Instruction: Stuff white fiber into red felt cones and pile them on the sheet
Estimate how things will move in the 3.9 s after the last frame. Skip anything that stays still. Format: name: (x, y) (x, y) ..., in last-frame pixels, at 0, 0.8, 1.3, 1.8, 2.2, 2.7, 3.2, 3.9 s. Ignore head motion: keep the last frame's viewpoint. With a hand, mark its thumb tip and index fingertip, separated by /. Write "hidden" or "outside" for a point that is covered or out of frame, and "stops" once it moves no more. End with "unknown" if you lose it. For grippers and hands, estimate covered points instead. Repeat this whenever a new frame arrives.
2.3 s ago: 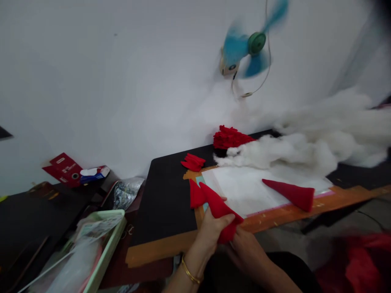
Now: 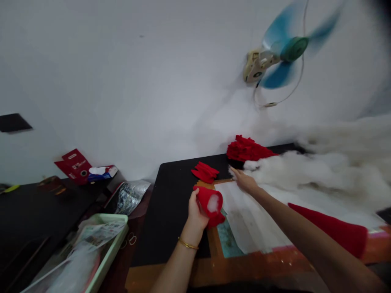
red felt cone: (210, 203) (224, 200) (210, 214) (219, 225) (229, 236) (226, 233) (223, 223) (222, 229)
white fiber tuft: hidden hidden (224, 201) (234, 216) (240, 220) (236, 215) (240, 224) (231, 236)
left hand: (200, 189)/(204, 190) (222, 191)/(223, 192) (206, 198)/(214, 198) (215, 208)/(218, 210) (230, 225)/(234, 223) (224, 219)/(227, 217) (221, 209)/(225, 210) (222, 217)/(225, 219)
right hand: (239, 179)/(231, 169) (237, 196)/(232, 193) (231, 206)/(225, 195) (240, 220)/(239, 217) (238, 217)/(235, 215) (240, 222)/(236, 210) (245, 242)/(235, 236) (251, 264)/(237, 244)

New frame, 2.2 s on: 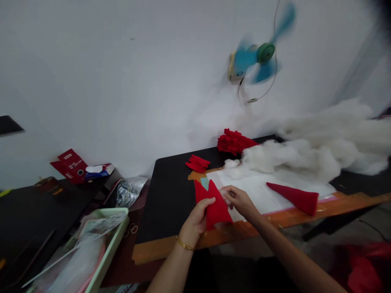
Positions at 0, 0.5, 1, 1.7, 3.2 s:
red felt cone: (216, 207) (213, 206) (211, 199) (210, 204) (218, 208)
white fiber tuft: (225, 196) (222, 192) (223, 197) (218, 208) hidden
left hand: (216, 199)/(220, 198) (211, 196)/(215, 195) (209, 189)/(213, 190) (210, 195)/(213, 197) (228, 207)/(217, 198)
right hand: (223, 194)/(221, 193) (224, 197)/(222, 189) (227, 209)/(220, 206) (232, 225)/(221, 211) (219, 228)/(213, 211)

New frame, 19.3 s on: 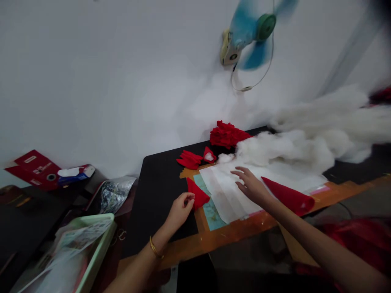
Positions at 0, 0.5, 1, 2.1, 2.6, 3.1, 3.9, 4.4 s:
red felt cone: (209, 155) (209, 153) (214, 154) (268, 266) outside outside (228, 221) (210, 176)
red felt cone: (291, 198) (291, 198) (291, 198) (291, 198) (291, 198) (291, 198) (280, 189) (264, 204)
left hand: (193, 200)/(196, 197) (205, 158)/(206, 156) (208, 151)/(209, 148) (254, 244)/(247, 238) (284, 265)/(282, 266) outside (229, 215)/(219, 203) (217, 182)/(209, 176)
right hand: (239, 179)/(232, 173) (233, 188)/(226, 183) (274, 235)/(265, 219) (275, 278)/(281, 276) outside outside (285, 196)/(287, 182) (265, 205)/(262, 197)

